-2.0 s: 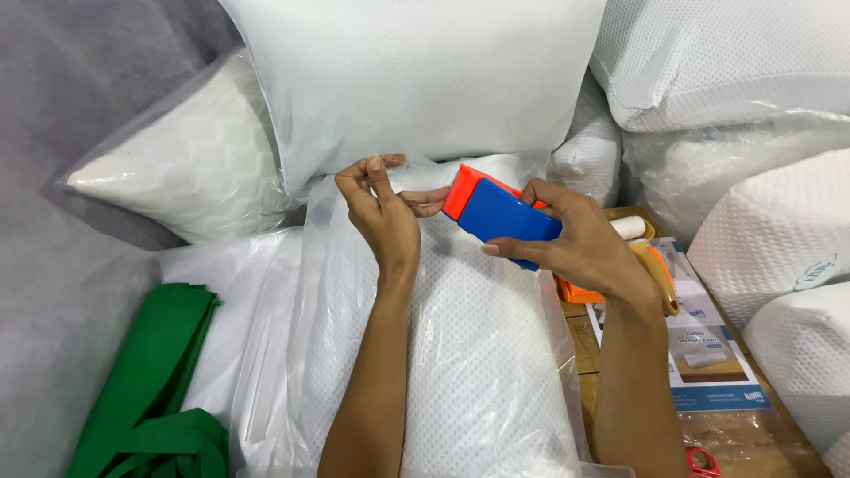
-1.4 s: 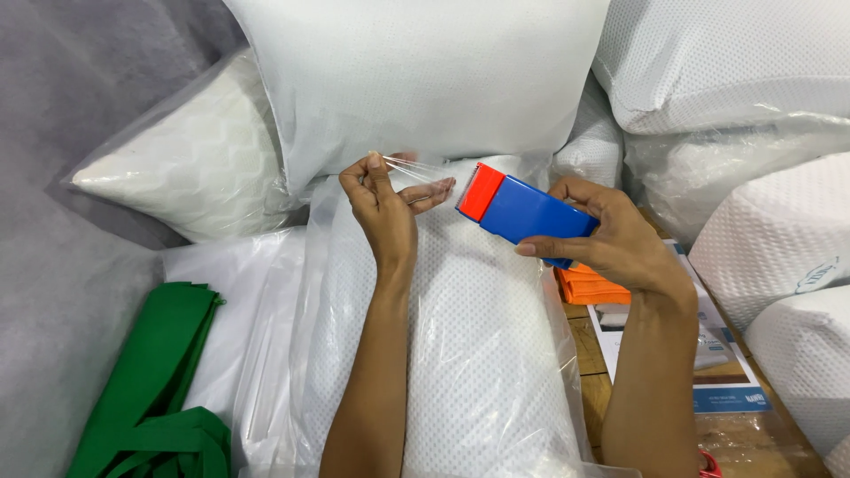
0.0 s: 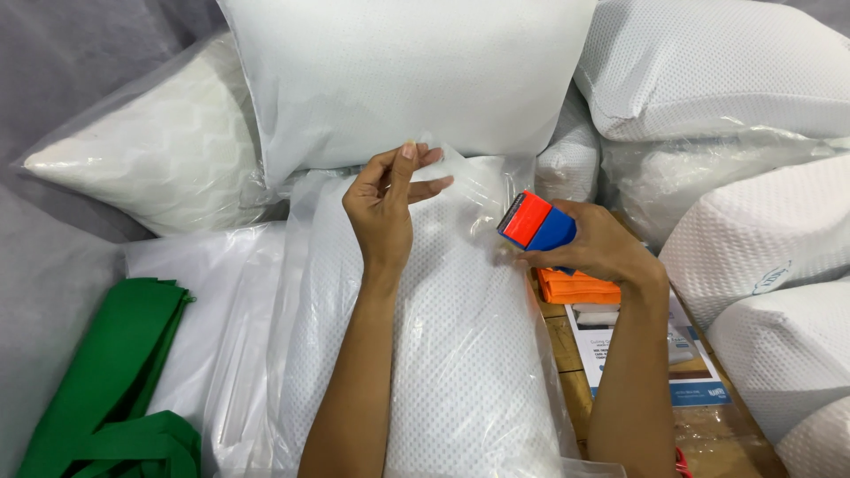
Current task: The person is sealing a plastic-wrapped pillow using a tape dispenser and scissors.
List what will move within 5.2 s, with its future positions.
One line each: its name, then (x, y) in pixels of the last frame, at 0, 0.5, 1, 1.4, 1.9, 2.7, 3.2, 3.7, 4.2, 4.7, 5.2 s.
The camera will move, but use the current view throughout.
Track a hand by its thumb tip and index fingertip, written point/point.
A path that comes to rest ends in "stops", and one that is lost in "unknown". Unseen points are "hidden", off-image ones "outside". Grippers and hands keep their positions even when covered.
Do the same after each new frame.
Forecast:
blue and orange tape dispenser with clear tape: (538, 226) (541, 227) (543, 243) (576, 247) (584, 251) (765, 285) (612, 247) (577, 240) (599, 251) (598, 239) (610, 241)
left hand: (406, 147)/(423, 148) (392, 143)/(407, 149) (373, 147)/(389, 154) (383, 144)/(404, 154) (359, 143)/(378, 148) (367, 156)/(378, 162) (380, 139)/(398, 138) (396, 144)/(417, 138) (383, 142)/(405, 133) (359, 141)/(384, 131) (328, 137)/(355, 132)
right hand: (515, 266)/(531, 234) (519, 272)/(540, 234) (526, 289)/(545, 250) (566, 296)/(556, 239) (584, 311)/(563, 239) (774, 335)/(752, 268) (588, 287)/(595, 255) (554, 272)/(579, 256) (584, 293)/(576, 240) (580, 286)/(590, 246) (619, 284)/(607, 228)

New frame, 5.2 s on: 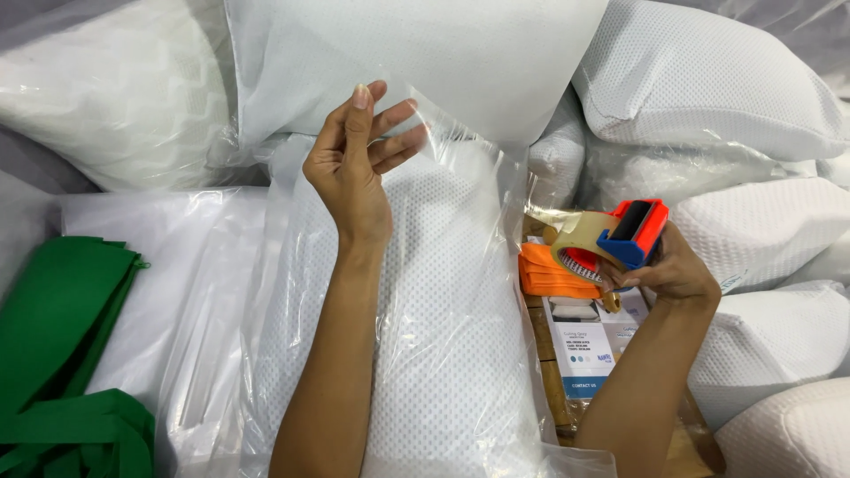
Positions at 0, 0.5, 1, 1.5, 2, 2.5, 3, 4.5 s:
blue and orange tape dispenser with clear tape: (611, 239) (593, 227) (575, 219) (580, 214) (593, 222) (653, 219) (632, 226) (575, 230)
left hand: (359, 94)/(383, 94) (341, 95)/(358, 91) (348, 99)/(357, 102) (350, 101)/(361, 103) (347, 102)/(355, 109) (343, 117)/(358, 121) (364, 97)/(378, 103) (396, 93)/(408, 90)
right hand: (616, 281)/(608, 226) (622, 262)/(587, 221) (576, 231)/(576, 218) (583, 220)/(587, 199) (596, 253)/(603, 209) (650, 261)/(675, 204) (628, 265)/(642, 199) (558, 275)/(591, 236)

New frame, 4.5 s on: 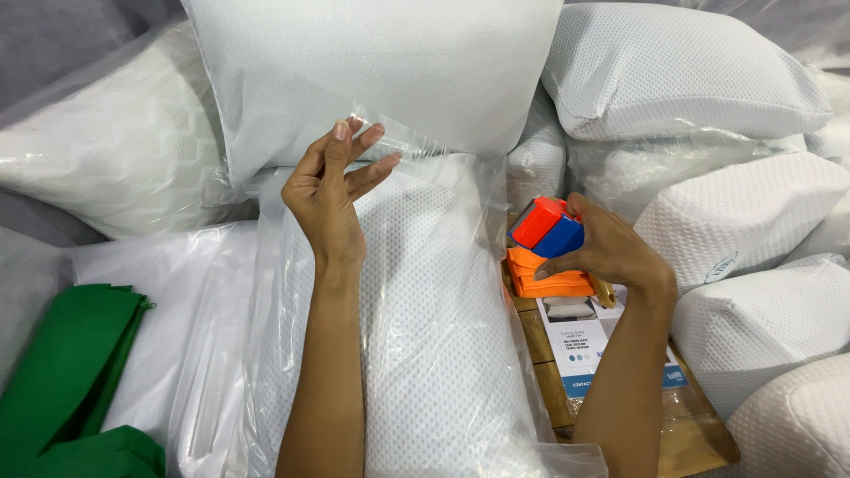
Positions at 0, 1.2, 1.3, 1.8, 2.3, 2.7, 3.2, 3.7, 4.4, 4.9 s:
blue and orange tape dispenser with clear tape: (547, 230) (542, 220) (542, 219) (538, 216) (533, 212) (531, 201) (533, 193) (549, 173) (598, 163) (597, 160)
left hand: (341, 125)/(357, 120) (373, 140)/(394, 129) (376, 141)/(395, 126) (379, 144)/(402, 129) (386, 147)/(406, 132) (404, 155)/(425, 142) (527, 218)/(535, 202) (639, 294)/(661, 282) (642, 323)/(672, 304) (642, 328)/(674, 312)
right hand: (535, 276)/(565, 234) (520, 254)/(557, 228) (519, 254)/(557, 228) (516, 251)/(556, 223) (512, 246)/(552, 223) (505, 233)/(548, 211) (499, 221)/(546, 204) (552, 190)/(567, 181) (558, 169)/(598, 186) (554, 175)/(599, 187)

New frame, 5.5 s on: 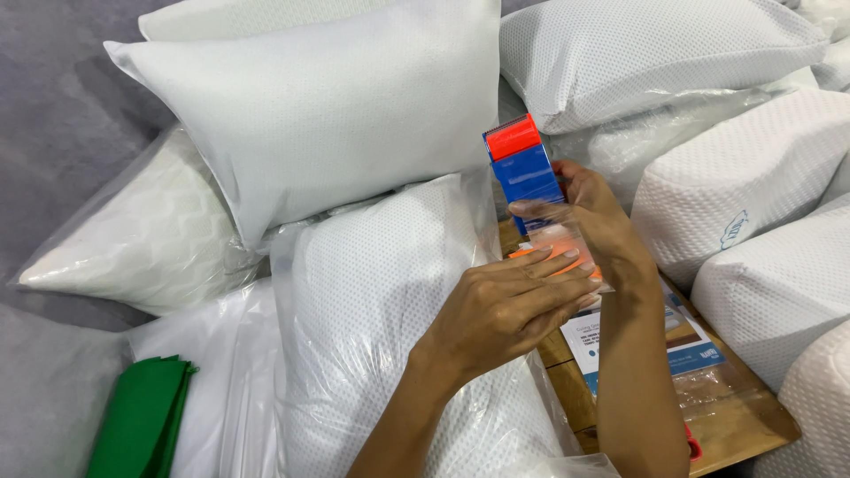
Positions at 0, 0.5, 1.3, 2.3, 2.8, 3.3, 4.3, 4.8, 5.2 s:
blue and orange tape dispenser with clear tape: (525, 170) (531, 160) (529, 162) (563, 223) (602, 293) (638, 317) (665, 346) (680, 357) (680, 353)
left hand: (574, 298)/(591, 284) (580, 302)/(596, 282) (568, 294)/(588, 277) (507, 243)/(509, 216) (577, 300)/(576, 256) (623, 308)/(622, 282) (639, 328)/(618, 337) (639, 330)/(609, 325) (667, 349)/(639, 333)
right hand: (511, 207)/(520, 183) (517, 200)/(530, 164) (510, 193)/(524, 170) (537, 250)/(563, 240) (582, 317)/(614, 304) (605, 337)/(647, 332) (649, 379)/(671, 354) (639, 381)/(680, 329) (638, 357)/(640, 350)

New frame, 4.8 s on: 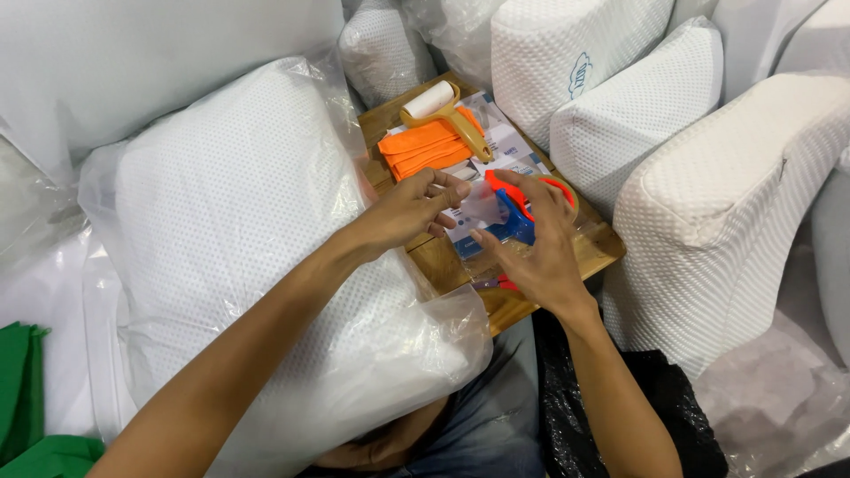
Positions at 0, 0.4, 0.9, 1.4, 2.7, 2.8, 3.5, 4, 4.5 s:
red-handled scissors: (499, 283) (499, 283) (499, 283) (502, 280) (583, 220) (588, 218) (562, 210) (556, 209) (554, 209)
left hand: (467, 183)/(456, 188) (483, 193)/(475, 188) (494, 197)/(491, 193) (487, 200)/(489, 182) (475, 218)/(479, 194) (475, 216)/(479, 200) (473, 218)/(495, 196) stops
right hand: (475, 233)/(502, 173) (475, 212)/(479, 205) (488, 210)/(493, 202) (522, 284)/(512, 274) (602, 235)/(601, 225) (604, 234)/(604, 227) (567, 244)/(590, 220) (560, 241)/(587, 219) (559, 241)/(587, 220)

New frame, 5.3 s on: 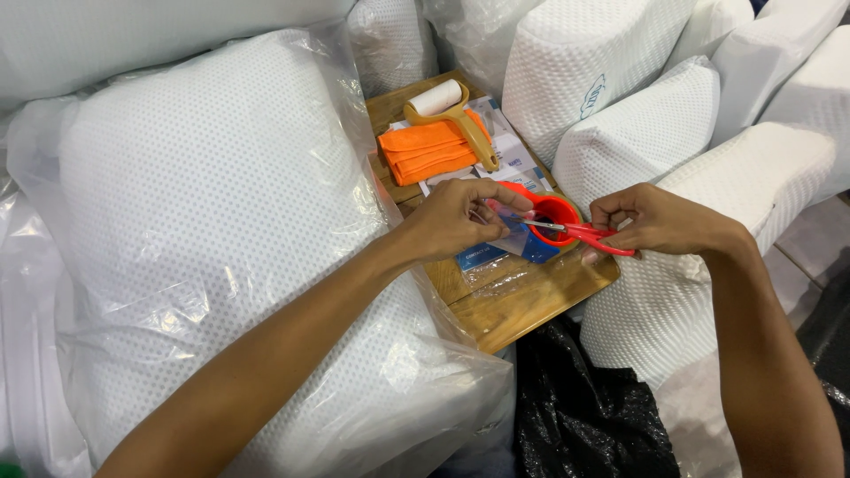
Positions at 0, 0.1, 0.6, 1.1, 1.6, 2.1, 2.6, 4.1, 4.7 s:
red-handled scissors: (571, 230) (571, 230) (569, 230) (571, 233) (559, 231) (558, 230) (550, 231) (546, 232) (571, 254)
right hand: (582, 262)/(619, 248) (584, 260)/(616, 250) (580, 270)/(618, 244) (581, 273)/(620, 239) (568, 269)/(601, 246) (571, 265)/(597, 248) (562, 267)/(579, 250) (558, 271)/(579, 247) (593, 298)/(587, 268)

